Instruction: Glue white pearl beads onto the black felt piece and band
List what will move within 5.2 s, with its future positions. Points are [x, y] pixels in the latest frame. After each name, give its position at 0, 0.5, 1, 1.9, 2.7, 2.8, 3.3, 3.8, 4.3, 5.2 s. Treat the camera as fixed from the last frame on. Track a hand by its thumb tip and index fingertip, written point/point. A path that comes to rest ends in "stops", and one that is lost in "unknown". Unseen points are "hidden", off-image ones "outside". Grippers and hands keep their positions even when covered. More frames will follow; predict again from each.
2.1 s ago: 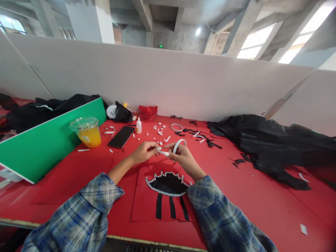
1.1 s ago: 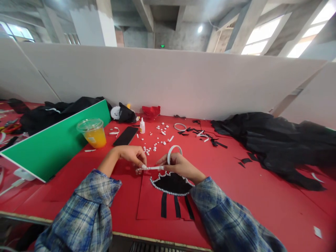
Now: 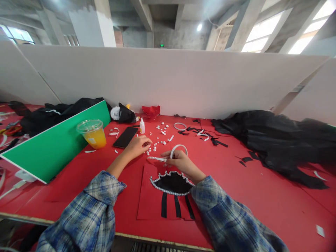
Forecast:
white tape roll: [179, 152] [182, 148] [183, 148] [183, 148] [182, 148] [183, 148] [183, 148] [183, 148] [184, 147] [186, 146]
short pearl bead strip: [156, 159] [165, 152] [166, 151] [166, 151] [166, 151] [167, 151] [167, 149] [167, 147] [167, 151] [166, 153]
left hand: [148, 146]/[152, 146] [159, 145]/[161, 143] [162, 147]/[163, 144] [161, 148]/[164, 144] [163, 148]/[165, 139] [163, 148]/[165, 139] [163, 145]/[162, 136] [161, 148]/[165, 138] [164, 151]/[166, 148] [160, 153]/[164, 154]
right hand: [165, 161]/[161, 157] [168, 154]/[165, 146] [169, 153]/[166, 145] [170, 154]/[166, 146] [170, 155]/[165, 146] [170, 155]/[165, 146] [170, 153]/[167, 145] [171, 153]/[167, 144] [169, 152]/[166, 145] [171, 153]/[167, 146]

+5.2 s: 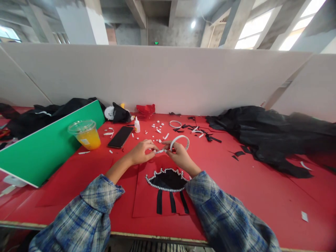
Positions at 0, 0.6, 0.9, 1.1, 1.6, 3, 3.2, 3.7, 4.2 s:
white tape roll: [180, 143] [176, 145] [175, 149] [175, 150] [174, 153] [175, 145] stops
left hand: [155, 151]/[159, 152] [158, 154]/[157, 158] [158, 149]/[158, 152] [158, 147]/[159, 149] [159, 147]/[159, 148] [157, 146]/[160, 143] [157, 145]/[162, 143] [159, 148]/[160, 147] [157, 146]/[157, 149]

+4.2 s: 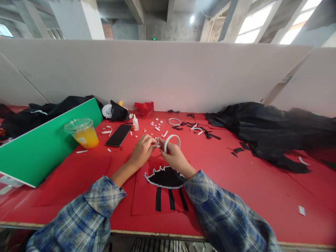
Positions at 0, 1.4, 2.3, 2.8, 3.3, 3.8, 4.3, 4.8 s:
white tape roll: [172, 143] [175, 145] [176, 146] [176, 149] [176, 151] [176, 152] [177, 151] [178, 148]
left hand: [156, 144]/[155, 146] [157, 142]/[159, 139] [158, 142]/[158, 139] [158, 143]/[158, 140] [157, 141]/[158, 140] [156, 141]/[157, 141] [154, 143]/[155, 146] [152, 143]/[153, 146]
right hand: [161, 152]/[155, 138] [160, 147]/[160, 134] [161, 147]/[159, 136] [160, 148]/[158, 137] [161, 148]/[157, 136] [160, 149]/[157, 135] [161, 149]/[156, 137] [160, 149]/[155, 137]

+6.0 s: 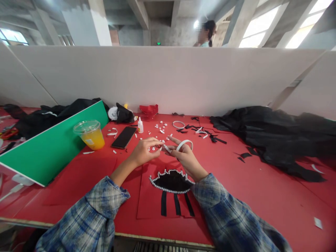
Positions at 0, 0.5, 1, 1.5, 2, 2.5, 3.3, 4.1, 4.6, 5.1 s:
left hand: [160, 149]/[165, 145] [162, 148]/[165, 147] [163, 152]/[160, 155] [162, 152]/[161, 155] [162, 147]/[164, 149] [162, 149]/[165, 147] [161, 149]/[164, 149] [164, 146]/[165, 147] [160, 147]/[165, 147] [161, 153]/[163, 152]
right hand: [168, 150]/[167, 136] [168, 152]/[166, 135] [168, 157]/[164, 139] [167, 155]/[165, 138] stops

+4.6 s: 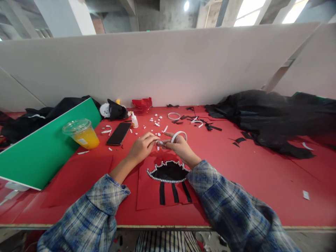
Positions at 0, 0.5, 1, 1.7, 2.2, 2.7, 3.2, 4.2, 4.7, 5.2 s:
left hand: [155, 141]/[160, 140] [157, 146]/[159, 145] [158, 145]/[157, 147] [154, 137]/[156, 133] [157, 142]/[159, 134] [156, 144]/[158, 132] [156, 142]/[158, 132] [158, 143]/[161, 134] stops
right hand: [164, 143]/[162, 132] [164, 145]/[162, 132] [164, 146]/[162, 131] [165, 144]/[162, 131] [165, 143]/[163, 131] [164, 147]/[159, 132] [163, 148]/[154, 137] [164, 147]/[155, 137] [164, 148]/[155, 137] [160, 149]/[153, 140]

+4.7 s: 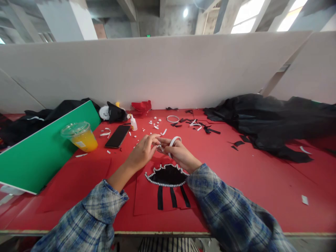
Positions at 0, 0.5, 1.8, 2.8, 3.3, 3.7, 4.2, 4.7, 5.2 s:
left hand: [156, 146]/[160, 137] [154, 145]/[159, 136] [156, 145]/[158, 144] [155, 145]/[158, 142] [154, 145]/[156, 147] [155, 142]/[156, 143] [146, 137]/[148, 133] [151, 137]/[149, 136] [156, 146]/[159, 144]
right hand: [162, 152]/[154, 140] [159, 153]/[151, 144] [164, 147]/[161, 134] [163, 147]/[163, 133] [160, 149]/[160, 135] [163, 148]/[160, 134] stops

